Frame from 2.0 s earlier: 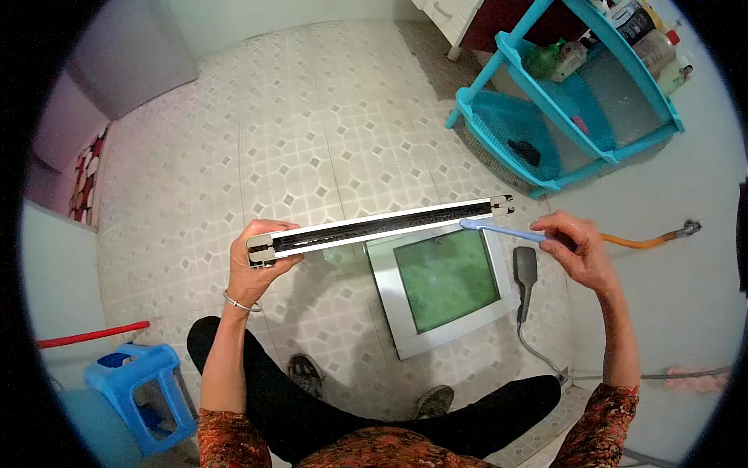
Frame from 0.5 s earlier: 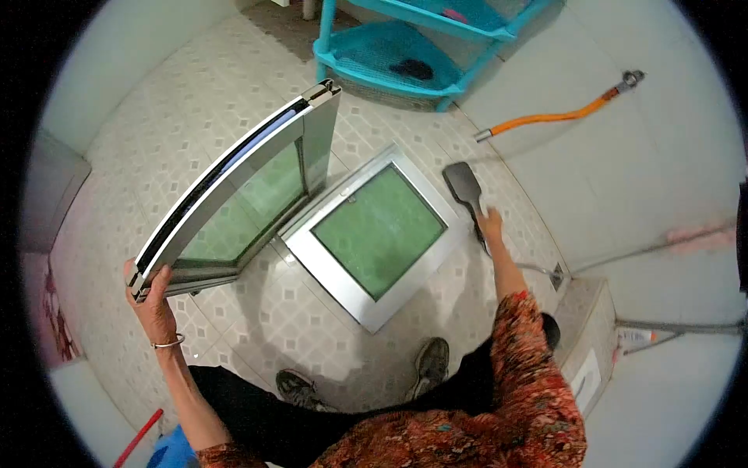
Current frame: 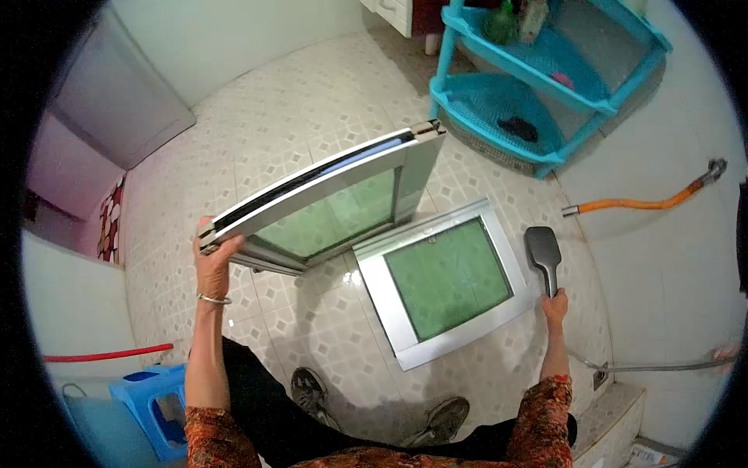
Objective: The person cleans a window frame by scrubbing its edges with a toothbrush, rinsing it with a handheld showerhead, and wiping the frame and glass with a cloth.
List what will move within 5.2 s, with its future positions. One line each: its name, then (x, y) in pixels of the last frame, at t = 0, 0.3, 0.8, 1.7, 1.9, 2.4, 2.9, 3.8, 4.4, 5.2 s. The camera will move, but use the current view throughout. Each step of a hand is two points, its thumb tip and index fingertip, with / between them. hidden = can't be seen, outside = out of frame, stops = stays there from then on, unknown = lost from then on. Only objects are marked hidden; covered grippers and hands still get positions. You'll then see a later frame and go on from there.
silver window frame with green glass: (327, 211) (316, 222) (284, 232) (265, 245) (261, 248) (278, 243) (297, 238) (308, 233) (286, 231) (289, 224)
blue toothbrush: (362, 156) (356, 171) (313, 182) (320, 183) (311, 183) hidden hidden (357, 167) (325, 180) (338, 179)
dark gray handheld showerhead: (546, 260) (525, 191) (353, 143) (222, 191) (227, 195) (302, 165) (377, 155) (472, 277) (461, 271) (461, 271)
right hand: (545, 297)/(553, 294) (534, 258)/(542, 252) (424, 233)/(437, 208) (281, 249)/(287, 220) (286, 250)/(290, 221) (364, 244)/(372, 219) (420, 237)/(432, 215) (466, 317)/(478, 312) (393, 225)/(397, 215) (400, 163)/(404, 164)

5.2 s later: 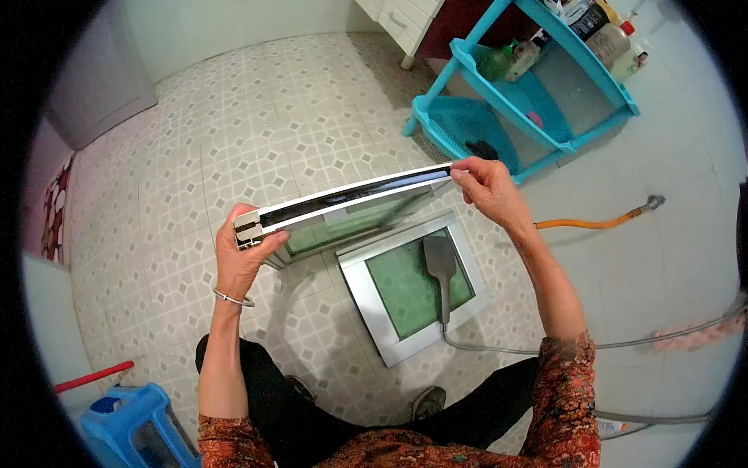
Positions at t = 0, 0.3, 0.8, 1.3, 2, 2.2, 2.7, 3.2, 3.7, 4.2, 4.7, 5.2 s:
silver window frame with green glass: (351, 216) (345, 213) (312, 231) (334, 219) (342, 220) (350, 222) (332, 227) (309, 230) (305, 234) (330, 225) (349, 223) (350, 225)
blue toothbrush: (411, 179) (403, 180) (318, 213) (462, 169) (463, 165) (480, 160) (394, 166) (324, 193) (296, 211) (291, 225) (487, 167) (484, 183)
left hand: (284, 233)/(268, 222) (285, 231)/(268, 219) (284, 238)/(268, 226) (286, 240)/(268, 228) (281, 229)/(265, 221) (285, 231)/(268, 226) (281, 233)/(264, 222) (275, 224)/(258, 217) stops
right hand: (454, 174)/(450, 175) (440, 177)/(443, 180) (354, 222)/(341, 205) (492, 175)/(478, 167) (484, 165)/(475, 161) (504, 166)/(497, 159) (442, 180)/(427, 168) (374, 218)/(337, 197) (362, 241)/(320, 218) (359, 261)/(312, 236) (502, 207)/(498, 183) (493, 213)/(489, 193)

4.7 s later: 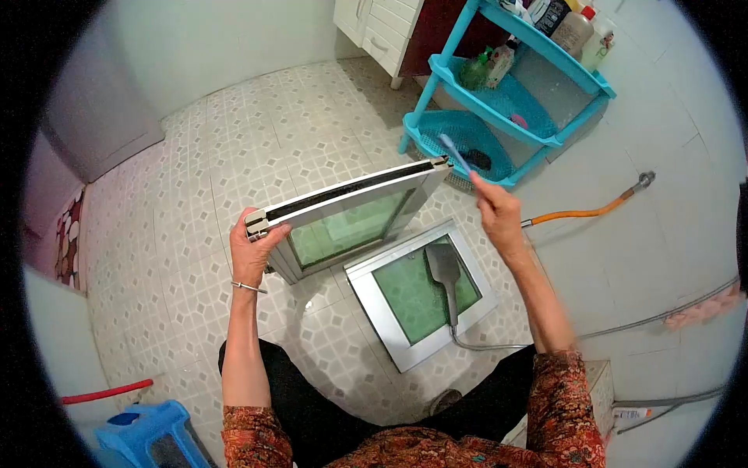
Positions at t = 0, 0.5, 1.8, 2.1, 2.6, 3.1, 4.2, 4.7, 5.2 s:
silver window frame with green glass: (347, 222) (348, 224) (350, 225) (349, 220) (327, 230) (381, 231) (334, 252) (311, 269) (310, 286)
blue toothbrush: (463, 163) (466, 179) (478, 191) (439, 181) (399, 173) (363, 187) (349, 245) (355, 262) (417, 284)
left hand: (287, 226)/(274, 220) (287, 226)/(274, 220) (287, 227)/(273, 222) (289, 230)/(272, 222) (179, 258)/(196, 232) (194, 243)/(156, 224) (293, 264)/(273, 229) (250, 279)/(212, 237) (235, 300)/(205, 271)
right hand: (482, 197)/(474, 174) (478, 205)/(471, 187) (466, 212)/(470, 200) (427, 194)/(429, 177) (392, 208)/(399, 189) (366, 222)/(387, 202) (390, 259)/(367, 245) (391, 267)/(372, 261) (437, 289)/(423, 282)

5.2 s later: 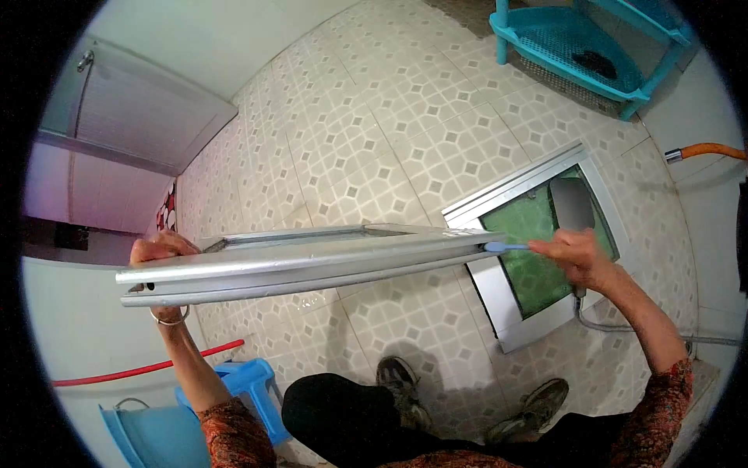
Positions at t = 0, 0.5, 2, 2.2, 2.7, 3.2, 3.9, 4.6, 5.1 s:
silver window frame with green glass: (321, 257) (305, 267) (290, 208) (306, 193) (205, 264) (251, 258) (293, 239) (277, 250) (255, 258)
blue toothbrush: (521, 247) (235, 302) (314, 61) (271, 41) (131, 209) (256, 244) (451, 199) (566, 141) (394, 163)
left hand: (181, 290)/(168, 255) (188, 303)/(172, 266) (242, 283)/(234, 268) (258, 276)/(255, 256) (186, 261)/(142, 221) (193, 272)/(170, 236) (186, 254)/(170, 236) (205, 237)/(184, 205) (197, 225)/(174, 192)
right hand: (553, 256)/(529, 245) (341, 308)/(265, 293) (295, 110)/(297, 77) (260, 101)/(260, 65) (167, 229)/(162, 194) (392, 284)/(273, 239) (551, 216)/(501, 205) (646, 248)/(619, 188) (507, 254)/(429, 185)

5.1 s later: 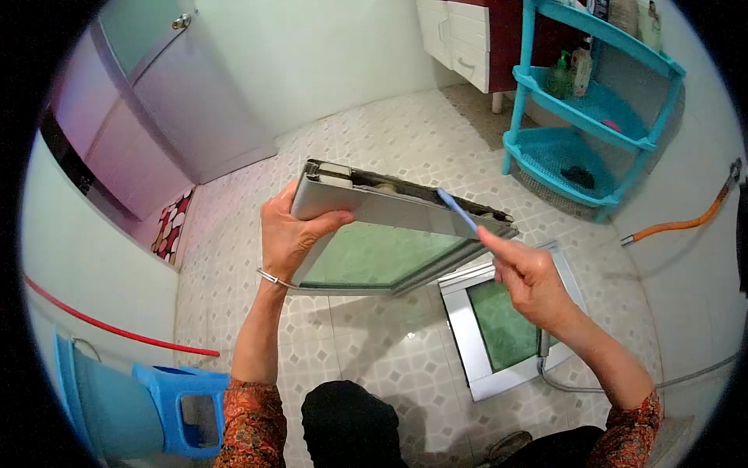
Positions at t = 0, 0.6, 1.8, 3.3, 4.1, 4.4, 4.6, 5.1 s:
silver window frame with green glass: (380, 246) (377, 247) (383, 257) (353, 247) (459, 255) (466, 259) (465, 259) (453, 252)
blue toothbrush: (465, 218) (378, 188) (508, 239) (544, 321) (613, 187) (615, 177) (611, 176) (594, 188)
dark gray handheld showerhead: (543, 328) (543, 328) (543, 328) (544, 299) (576, 169) (580, 155) (574, 150) (557, 165)
left hand: (351, 216)/(334, 191) (365, 223)/(345, 196) (303, 226)/(295, 215) (259, 213)/(255, 208) (481, 201)/(459, 175) (492, 212)/(468, 188) (491, 211)/(468, 187) (446, 195)/(436, 172)
right hand: (502, 264)/(480, 226) (436, 240)/(403, 200) (534, 283)/(526, 252) (532, 338)/(550, 334) (585, 253)/(590, 226) (583, 239)/(588, 217) (579, 238)/(582, 215) (566, 244)/(573, 228)

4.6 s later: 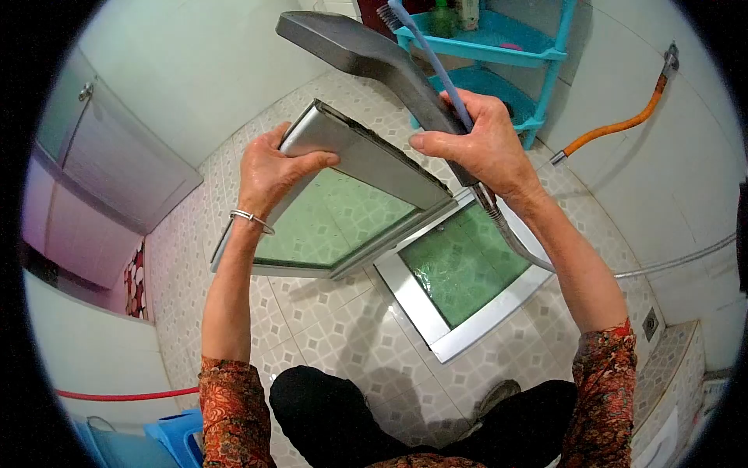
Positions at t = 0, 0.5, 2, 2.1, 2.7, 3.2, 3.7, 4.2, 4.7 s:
silver window frame with green glass: (331, 213) (320, 210) (327, 222) (321, 221) (310, 221) (317, 219) (285, 207) (273, 207) (297, 207)
blue toothbrush: (439, 68) (444, 94) (491, 177) (495, 179) (496, 251) (506, 237) (295, 141) (267, 134) (307, 176)
dark gray handheld showerhead: (381, 62) (390, 88) (458, 161) (463, 162) (484, 230) (475, 231) stops
left hand: (336, 157)/(316, 145) (292, 159)/(283, 143) (252, 172)/(244, 161) (247, 174)/(238, 164) (231, 177)/(222, 170) (240, 181)/(232, 170) (262, 177)/(250, 156) (266, 175)/(252, 158) (257, 173)/(244, 157)
right hand: (420, 144)/(428, 123) (430, 162)/(440, 145) (484, 215)/(489, 199) (488, 217)/(492, 202) (499, 271)/(506, 262) (501, 253)/(509, 240) (323, 166)/(308, 137) (296, 152)/(275, 125) (349, 214)/(327, 188)

